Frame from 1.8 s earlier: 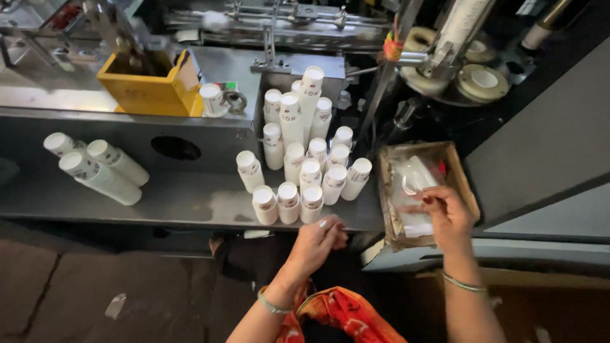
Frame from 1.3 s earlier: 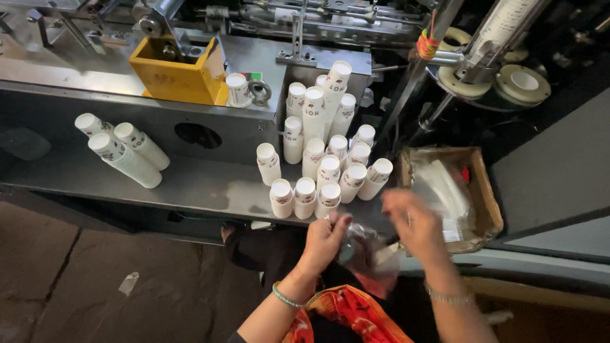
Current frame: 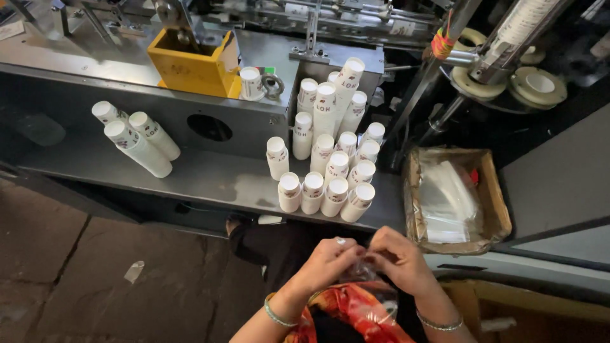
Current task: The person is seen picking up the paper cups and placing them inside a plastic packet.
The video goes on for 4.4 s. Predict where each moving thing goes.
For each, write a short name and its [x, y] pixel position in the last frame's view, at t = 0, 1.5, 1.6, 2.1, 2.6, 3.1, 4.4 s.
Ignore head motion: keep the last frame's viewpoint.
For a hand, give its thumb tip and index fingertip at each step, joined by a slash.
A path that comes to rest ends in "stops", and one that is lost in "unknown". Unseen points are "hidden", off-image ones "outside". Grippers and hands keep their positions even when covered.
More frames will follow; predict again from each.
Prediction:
stack of white paper cups: [357, 203] [374, 289] [362, 299] hidden hidden hidden hidden
clear plastic packet: [367, 286] [370, 293] [360, 301] hidden hidden hidden hidden
clear plastic packet: hidden hidden hidden [442, 198] [446, 197] [445, 198] [354, 279]
left hand: [358, 252]/[353, 261] [374, 270]/[374, 249] [378, 272]/[374, 264] [370, 244]/[373, 245] [364, 242]/[367, 243] [397, 218]/[391, 210] [354, 244]/[345, 247]
right hand: [369, 256]/[372, 255] [378, 239]/[383, 243] [376, 284]/[383, 275] [443, 208]/[439, 200] [450, 195]/[447, 190] [471, 197]/[463, 193] [366, 178]/[371, 166]

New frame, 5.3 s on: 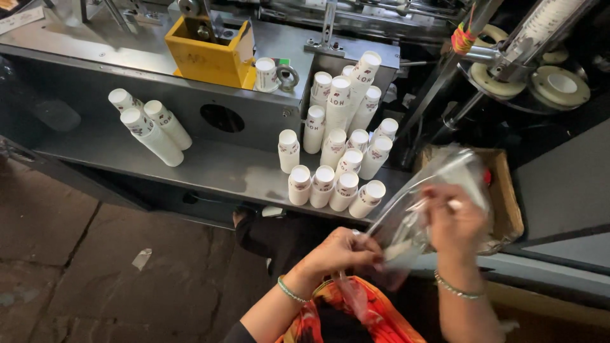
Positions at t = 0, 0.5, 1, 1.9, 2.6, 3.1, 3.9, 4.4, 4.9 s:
stack of white paper cups: [367, 199] [367, 199] [367, 199] [360, 253] [386, 299] hidden hidden hidden hidden
clear plastic packet: [429, 205] [415, 242] [414, 277] [368, 261] [385, 297] hidden hidden hidden hidden
clear plastic packet: [355, 297] [358, 279] [345, 297] hidden [357, 278] [357, 278] [339, 272] [366, 249] [362, 275]
left hand: [374, 260]/[378, 259] [365, 236]/[370, 233] [363, 236]/[362, 245] [345, 232]/[346, 230] [380, 265]/[375, 262] [369, 237]/[365, 243] [359, 241]/[352, 243] [345, 215]/[348, 213] [363, 238]/[362, 226]
right hand: [434, 185]/[428, 188] [456, 215]/[438, 216] [379, 245]/[381, 248] [368, 221]/[367, 217] [389, 269]/[389, 260] [483, 262]/[487, 252] [382, 205]/[388, 196] [383, 243]/[377, 249] [389, 257]/[381, 260]

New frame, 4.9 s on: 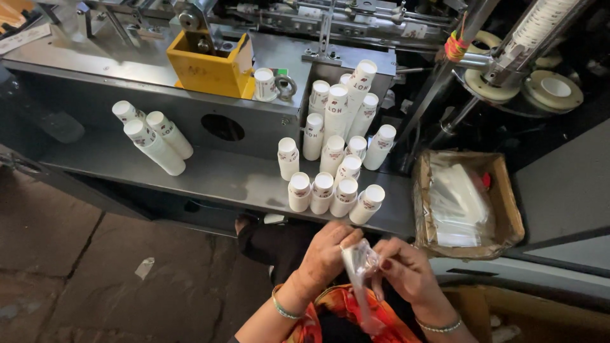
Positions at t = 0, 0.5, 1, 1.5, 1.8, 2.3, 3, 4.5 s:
stack of white paper cups: [367, 204] [367, 204] [367, 204] [378, 280] [373, 287] [511, 313] hidden hidden
clear plastic packet: [362, 281] [377, 240] [386, 214] [379, 275] [384, 273] [513, 315] hidden hidden
clear plastic packet: hidden hidden hidden hidden hidden hidden [448, 204] [380, 268]
left hand: [363, 244]/[363, 232] [377, 284]/[370, 281] [353, 215]/[357, 214] [368, 220]/[369, 214] [382, 270]/[385, 248] [374, 237]/[377, 237] [376, 227]/[379, 228] [361, 254]/[374, 241]
right hand: [390, 262]/[381, 266] [362, 249]/[364, 251] [369, 198]/[371, 196] [374, 237]/[368, 234] [407, 218]/[411, 218] [489, 247]/[483, 241] [455, 207]/[452, 211] [373, 249]/[368, 233]

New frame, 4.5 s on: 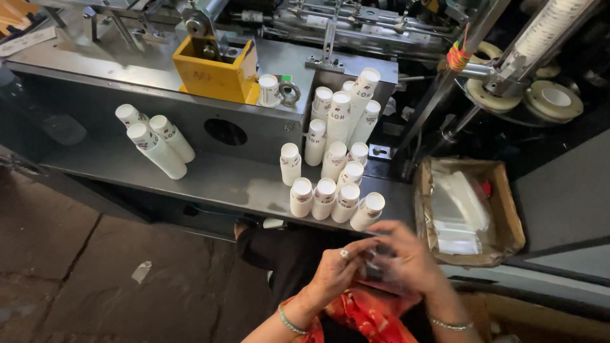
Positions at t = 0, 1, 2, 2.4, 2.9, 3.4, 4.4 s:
stack of white paper cups: [367, 212] [367, 212] [369, 292] [489, 320] hidden hidden hidden
clear plastic packet: [381, 274] [407, 220] [374, 282] [491, 325] hidden hidden hidden
clear plastic packet: hidden hidden hidden hidden [448, 202] [434, 250] [360, 266]
left hand: [362, 260]/[375, 248] [363, 212]/[366, 211] [383, 274]/[385, 252] [371, 246]/[374, 248] [364, 239]/[366, 243] [385, 230]/[387, 230] [348, 246]/[349, 244]
right hand: [374, 256]/[370, 240] [390, 186]/[385, 190] [411, 228]/[413, 225] [483, 303]/[485, 303] [436, 216]/[432, 201] [441, 252]/[439, 251] [352, 183]/[367, 180]

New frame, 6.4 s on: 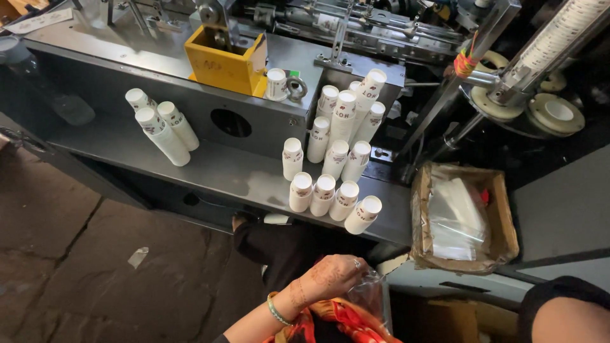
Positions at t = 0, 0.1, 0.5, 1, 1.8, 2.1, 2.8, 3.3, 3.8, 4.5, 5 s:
stack of white paper cups: [362, 214] [362, 214] [362, 214] [362, 214] [362, 214] [370, 238] [385, 280] [481, 321] hidden hidden hidden
clear plastic packet: [370, 295] [372, 296] [379, 291] [378, 286] [401, 228] [368, 243] [381, 277] [478, 326] hidden hidden hidden
clear plastic packet: hidden hidden hidden hidden hidden hidden hidden hidden [453, 217] [397, 281] [384, 268]
left hand: [362, 274]/[363, 271] [363, 273]/[365, 271] [366, 275]/[372, 268] [353, 248]/[363, 240] [358, 212]/[360, 213] [347, 231]/[348, 230] [376, 251]/[381, 239] [378, 252]/[380, 253] [365, 241]/[367, 244] [379, 245]/[378, 246] [359, 240]/[362, 250]

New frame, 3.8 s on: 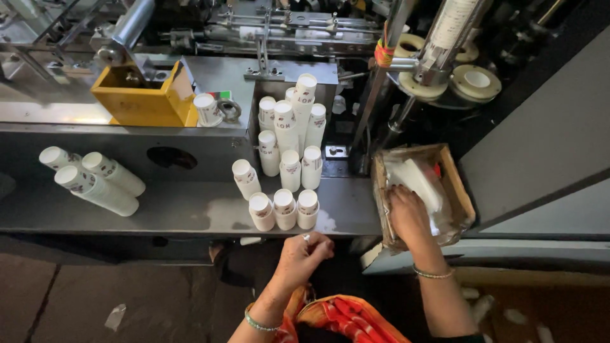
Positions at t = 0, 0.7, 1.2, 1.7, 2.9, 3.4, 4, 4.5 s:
stack of white paper cups: [307, 209] [307, 209] [307, 209] [307, 209] [336, 295] [484, 297] hidden hidden
clear plastic packet: [408, 195] [368, 274] [352, 265] [343, 230] [337, 291] [484, 299] hidden hidden
clear plastic packet: hidden hidden hidden hidden hidden hidden [404, 190] [347, 264]
left hand: [329, 244]/[332, 246] [344, 243]/[344, 244] [322, 245]/[327, 255] [307, 233]/[311, 232] [342, 274]/[344, 260] [320, 238]/[324, 241] [321, 243]/[327, 245] [325, 236]/[329, 234]
right hand: [394, 204]/[392, 188] [378, 256]/[367, 256] [346, 234]/[343, 245] [327, 209]/[330, 210] [348, 244]/[349, 238] [458, 236]/[457, 234] [398, 199]/[394, 197] [354, 257]/[353, 254]

